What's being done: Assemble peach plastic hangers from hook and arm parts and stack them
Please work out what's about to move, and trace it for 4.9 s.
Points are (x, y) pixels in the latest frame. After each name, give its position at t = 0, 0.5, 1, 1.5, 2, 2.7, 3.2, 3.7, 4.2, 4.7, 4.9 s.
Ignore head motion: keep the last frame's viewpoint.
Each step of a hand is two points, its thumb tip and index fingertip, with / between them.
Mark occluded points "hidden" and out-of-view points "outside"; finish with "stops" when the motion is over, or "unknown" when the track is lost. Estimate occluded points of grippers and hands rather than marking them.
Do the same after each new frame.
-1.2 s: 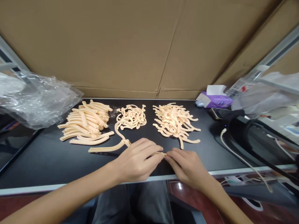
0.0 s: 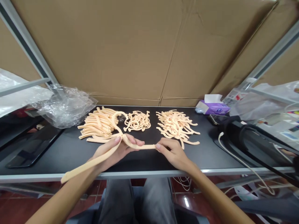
peach folding plastic hanger: (123, 137) (120, 151) (149, 169) (190, 195) (153, 155) (125, 149) (126, 147) (120, 146) (125, 140) (125, 143) (125, 143)
peach notched hanger end piece: (192, 142) (192, 142) (192, 142) (192, 142) (192, 142) (191, 142) (202, 147) (164, 149) (162, 144) (163, 147) (164, 147)
left hand: (123, 138)/(135, 145) (125, 160)/(136, 163) (156, 179)/(157, 177) (204, 210)/(189, 198) (160, 156)/(147, 165) (130, 142)/(124, 137) (153, 153)/(153, 156) (149, 149)/(148, 152) (151, 147)/(149, 150) (150, 148)/(152, 152) (152, 148)/(152, 152)
right hand: (156, 145)/(159, 153) (159, 142)/(156, 135) (158, 144)/(154, 140) (181, 160)/(176, 158) (193, 154)/(189, 153) (191, 143)/(189, 143) (204, 151)/(203, 152) (168, 150)/(167, 150) (161, 144)/(162, 146) (163, 144)/(163, 149) (165, 144)/(162, 148)

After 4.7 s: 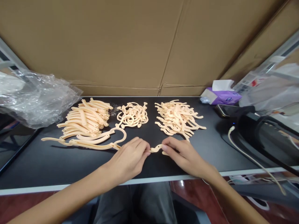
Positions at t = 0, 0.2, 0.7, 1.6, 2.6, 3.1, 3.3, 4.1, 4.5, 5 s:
peach folding plastic hanger: (114, 146) (115, 146) (115, 145) (116, 146) (116, 147) (115, 147) (116, 147) (116, 145) (121, 152) (114, 140)
peach notched hanger end piece: (162, 148) (163, 148) (161, 149) (159, 151) (158, 155) (157, 155) (157, 155) (157, 156) (164, 151) (174, 145)
left hand: (147, 150)/(148, 154) (148, 151)/(149, 155) (148, 152)/(149, 156) (148, 153)/(148, 158) (146, 157)/(148, 161) (146, 157)/(148, 162) (146, 157)/(148, 163) (150, 157)/(150, 160) (112, 170)/(113, 158) (97, 161)/(100, 158)
right hand: (163, 146)/(162, 151) (165, 146)/(161, 148) (162, 147)/(161, 151) (158, 149)/(163, 155) (160, 151)/(168, 154) (160, 153)/(166, 155) (159, 153)/(166, 156) (159, 154)/(163, 156) (167, 156)/(168, 158) (172, 147)/(174, 138)

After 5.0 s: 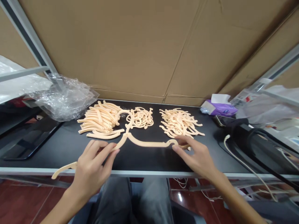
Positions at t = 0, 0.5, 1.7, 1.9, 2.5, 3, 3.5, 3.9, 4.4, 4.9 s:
peach folding plastic hanger: (128, 134) (138, 135) (132, 136) (129, 140) (124, 148) (126, 147) (125, 150) (124, 152) stops
peach notched hanger end piece: (177, 144) (195, 135) (184, 150) (176, 158) (169, 155) (166, 155) (163, 159) (162, 158) (172, 147) (165, 159)
left hand: (114, 150)/(117, 147) (124, 149)/(129, 144) (117, 150)/(122, 145) (115, 153)/(119, 149) (151, 159)/(149, 155) (155, 159)/(156, 162) (155, 158)/(154, 163) (154, 158)/(154, 163) (156, 157)/(155, 162) (158, 160)/(156, 165)
right hand: (175, 146)/(176, 138) (186, 135)/(181, 137) (187, 139)/(191, 153) (196, 146)/(199, 155) (167, 156)/(166, 156) (167, 153)/(168, 157) (167, 156)/(169, 162) (165, 153)/(169, 162) (172, 145)/(172, 153) (164, 157)/(172, 168)

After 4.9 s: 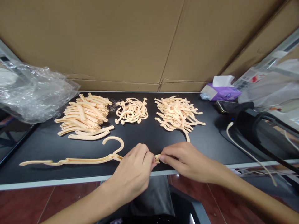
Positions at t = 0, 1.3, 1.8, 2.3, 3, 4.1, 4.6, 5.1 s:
peach folding plastic hanger: (114, 156) (114, 154) (117, 137) (115, 117) (108, 95) (140, 91) (142, 91) (137, 102)
left hand: (152, 161)/(151, 166) (151, 163)/(152, 164) (105, 179)/(111, 174) (123, 130)/(127, 127) (124, 106)/(126, 106) (116, 98)/(119, 103) (103, 96)/(91, 84) (126, 111)/(127, 110)
right hand: (160, 157)/(169, 167) (165, 165)/(163, 163) (166, 156)/(164, 158) (160, 140)/(160, 143) (168, 122)/(162, 125) (156, 110)/(153, 110) (158, 108)/(156, 108) unknown

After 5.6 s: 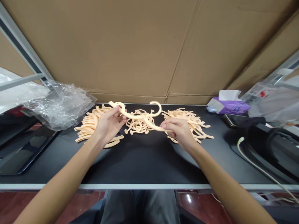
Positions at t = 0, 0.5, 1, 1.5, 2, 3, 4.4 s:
peach folding plastic hanger: (146, 118) (150, 148) (147, 152) (149, 153) (150, 155) (151, 155) (151, 152)
left hand: (120, 107)/(121, 107) (148, 129)/(143, 137) (153, 139)/(151, 139) (146, 166)/(155, 146) (147, 165)/(154, 157) (146, 165)/(152, 153) (146, 160)/(155, 154)
right hand: (162, 126)/(161, 128) (156, 125)/(157, 137) (152, 130)/(151, 134) (160, 149)/(162, 143) (160, 164)/(156, 154) (159, 167)/(155, 158) (160, 166)/(154, 155)

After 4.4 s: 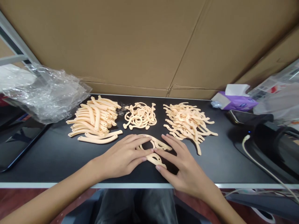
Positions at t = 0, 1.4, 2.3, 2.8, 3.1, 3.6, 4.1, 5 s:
peach folding plastic hanger: (152, 150) (153, 151) (152, 154) (152, 153) (152, 153) (152, 153) (149, 158) (228, 158)
left hand: (146, 158)/(156, 151) (147, 157)/(155, 150) (145, 154)/(145, 152) (133, 187)/(135, 157) (135, 186)/(135, 156) (135, 185)/(134, 155) (138, 187)/(131, 155) (135, 185)/(131, 154)
right hand: (161, 164)/(155, 153) (160, 162)/(155, 150) (159, 173)/(159, 159) (165, 183)/(170, 155) (164, 184)/(169, 156) (142, 168)/(145, 144) (144, 173)/(140, 153) (221, 167)/(219, 152)

